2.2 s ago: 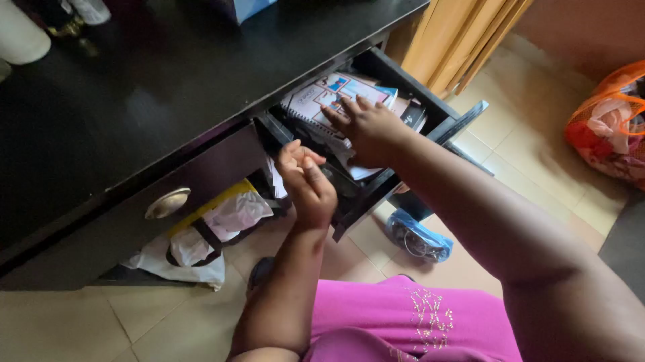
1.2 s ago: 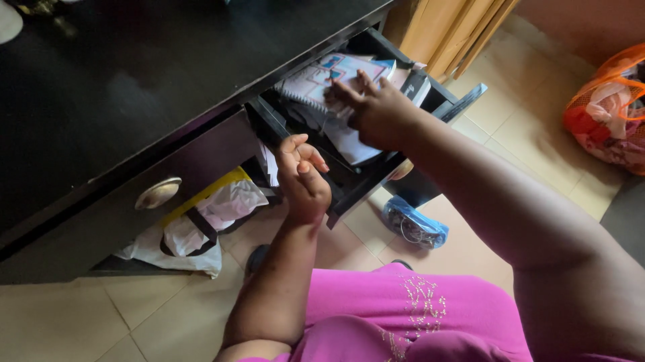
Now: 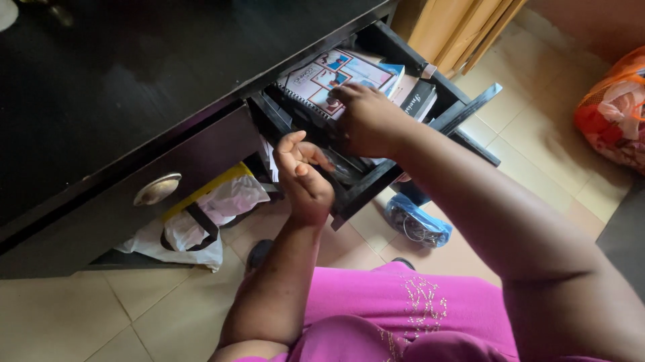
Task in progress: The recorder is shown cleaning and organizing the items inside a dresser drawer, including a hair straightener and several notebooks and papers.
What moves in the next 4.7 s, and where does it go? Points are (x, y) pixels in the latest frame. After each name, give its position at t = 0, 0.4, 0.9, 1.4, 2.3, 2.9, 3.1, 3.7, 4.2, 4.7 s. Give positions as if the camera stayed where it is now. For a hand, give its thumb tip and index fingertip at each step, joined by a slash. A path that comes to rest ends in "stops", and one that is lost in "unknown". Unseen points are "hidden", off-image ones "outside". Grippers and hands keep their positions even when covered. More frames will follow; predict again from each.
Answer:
black hair straightener: (321, 139) (317, 137) (323, 139) (328, 128) (327, 153) (323, 151) (298, 164) (401, 252) (476, 346) outside
left hand: (308, 166)/(306, 132) (279, 161)/(294, 132) (296, 158)/(299, 130) (280, 154)/(289, 127) (351, 152)/(339, 123) (338, 142)/(321, 132) (316, 143)/(293, 131) (397, 231)/(398, 224) (441, 309)/(473, 302) (447, 334)/(450, 319)
right hand: (338, 143)/(336, 135) (339, 149)/(341, 150) (343, 165)/(347, 157) (365, 121)/(373, 105) (383, 162)/(380, 137) (397, 87)/(387, 90) (382, 100)/(378, 101) (398, 156)/(379, 170) (450, 223)/(426, 213) (506, 279)/(487, 240)

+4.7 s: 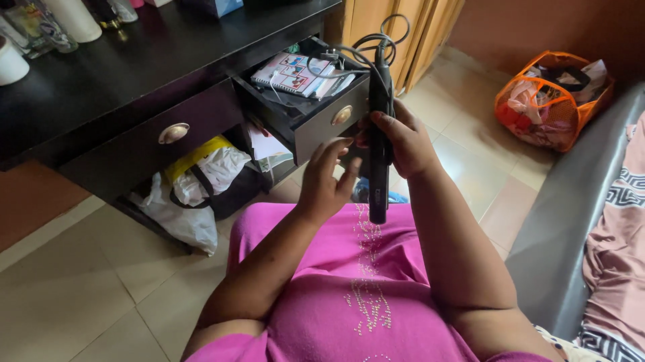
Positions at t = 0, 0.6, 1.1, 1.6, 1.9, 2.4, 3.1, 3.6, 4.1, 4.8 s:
black hair straightener: (380, 141) (371, 148) (332, 137) (337, 136) (348, 135) (358, 136) (405, 139) (426, 159) (434, 166) (438, 176)
left hand: (353, 159)/(350, 142) (382, 175)/(368, 152) (353, 154)/(337, 150) (357, 154)/(343, 152) (366, 148)/(354, 144) (369, 156)/(354, 141) (408, 155)/(396, 144) (441, 158)/(430, 164) (442, 170)/(434, 170) (447, 181)/(438, 180)
right hand: (379, 115)/(371, 103) (424, 107)/(408, 102) (525, 104)/(510, 91) (552, 101)/(524, 94) (443, 101)/(430, 97) (481, 91)/(473, 85) (454, 157)/(450, 155) (456, 180)/(446, 181) (427, 257)/(435, 256) (433, 252)/(437, 252)

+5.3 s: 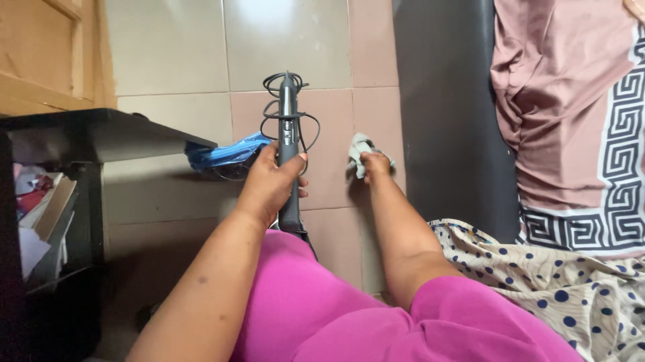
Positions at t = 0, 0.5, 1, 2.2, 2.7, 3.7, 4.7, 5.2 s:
black hair straightener: (288, 151) (233, 189) (202, 193) (190, 181) (182, 225) (199, 189) (195, 165) (178, 135)
grey-green cleaning cloth: (363, 153) (321, 260) outside outside (89, 326) (91, 300) (159, 224) outside
left hand: (307, 158)/(298, 151) (230, 178)/(242, 179) (167, 194)/(219, 180) (170, 193)/(180, 171) (204, 229)/(187, 191) (206, 217)/(184, 193) (226, 212)/(174, 180) (148, 182)/(195, 163)
right hand: (360, 153)/(364, 150) (363, 151)/(331, 130) (227, 283)/(217, 261) (230, 328)/(204, 344) (186, 188)/(177, 170) (205, 178)/(185, 170) (214, 143)/(225, 125) (196, 223)/(177, 197)

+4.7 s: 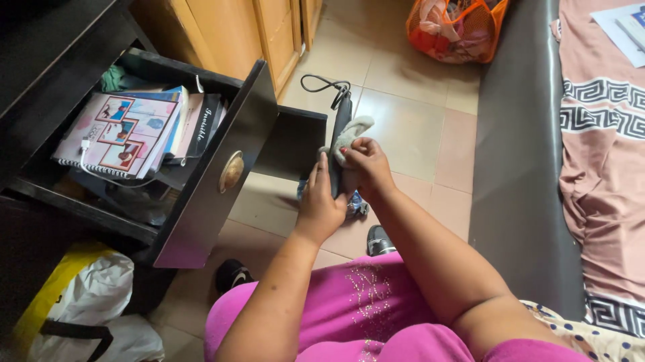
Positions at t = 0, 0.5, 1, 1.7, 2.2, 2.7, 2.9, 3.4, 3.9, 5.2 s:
black hair straightener: (338, 151) (326, 138) (345, 169) (327, 121) (321, 124) (303, 137) (302, 153) (347, 182) (331, 189) (304, 184)
grey-green cleaning cloth: (352, 138) (320, 149) (364, 120) (321, 138) (323, 163) (324, 204) (344, 203) (378, 136) (382, 152) (346, 166)
left hand: (339, 192)/(324, 154) (300, 158)/(322, 163) (346, 183)/(334, 170) (323, 165)/(309, 149) (292, 156)/(325, 148) (316, 157)/(310, 152) (312, 169)/(300, 152) (342, 203)/(336, 183) (320, 210)/(315, 192) (319, 176)/(312, 162)
right hand: (344, 149)/(352, 143) (321, 189)/(319, 167) (363, 133)/(364, 125) (327, 174)/(325, 158) (324, 198)/(324, 183) (330, 215)/(321, 202) (363, 201)/(345, 191) (364, 139)/(385, 105) (388, 123)/(394, 110) (361, 132)/(353, 131)

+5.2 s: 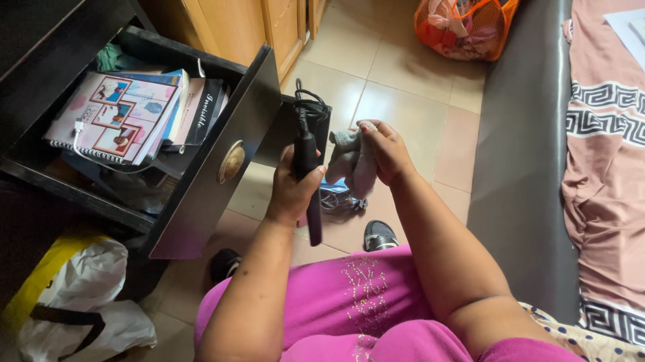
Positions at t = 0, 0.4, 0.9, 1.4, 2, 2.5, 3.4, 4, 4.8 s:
black hair straightener: (307, 176) (311, 181) (302, 181) (307, 186) (309, 187) (297, 185) (288, 176) (318, 190) (288, 185)
grey-green cleaning cloth: (350, 159) (329, 165) (336, 172) (346, 144) (332, 155) (339, 184) (354, 156) stops
left hand: (323, 168)/(317, 153) (324, 179)/(322, 142) (311, 171)/(309, 132) (316, 173)/(319, 139) (325, 174)/(321, 148) (305, 170)/(296, 143) (305, 166)/(290, 155) (332, 179)/(326, 144) (301, 169)/(295, 163)
right hand: (367, 125)/(359, 124) (330, 154)/(322, 132) (332, 169)/(326, 154) (371, 122)/(361, 118) (325, 164)/(319, 145) (337, 176)/(330, 166) (353, 153)/(351, 140) (346, 149)/(345, 144) (354, 156)/(348, 143)

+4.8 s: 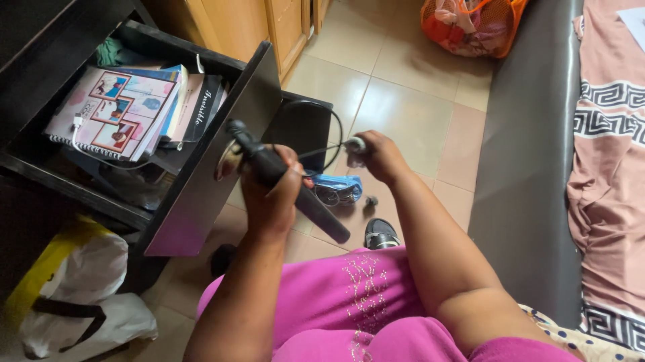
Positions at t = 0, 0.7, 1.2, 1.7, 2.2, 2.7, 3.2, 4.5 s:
black hair straightener: (287, 183) (319, 199) (299, 183) (276, 186) (301, 181) (309, 201) (304, 183) (309, 175)
grey-green cleaning cloth: (355, 151) (344, 158) (355, 157) (388, 145) (369, 131) (347, 172) (356, 147) (338, 156)
left hand: (300, 167)/(293, 161) (337, 179)/(335, 159) (315, 172)/(309, 157) (281, 167)/(275, 158) (313, 165)/(304, 152) (328, 182)/(330, 163) (310, 162)/(304, 156) (320, 152)/(308, 144)
right hand: (355, 155)/(349, 141) (347, 160)/(337, 140) (361, 149)/(358, 131) (385, 138)/(395, 128) (381, 123)/(385, 112) (341, 159)/(341, 141) (390, 111)/(354, 117) (338, 168)/(332, 151)

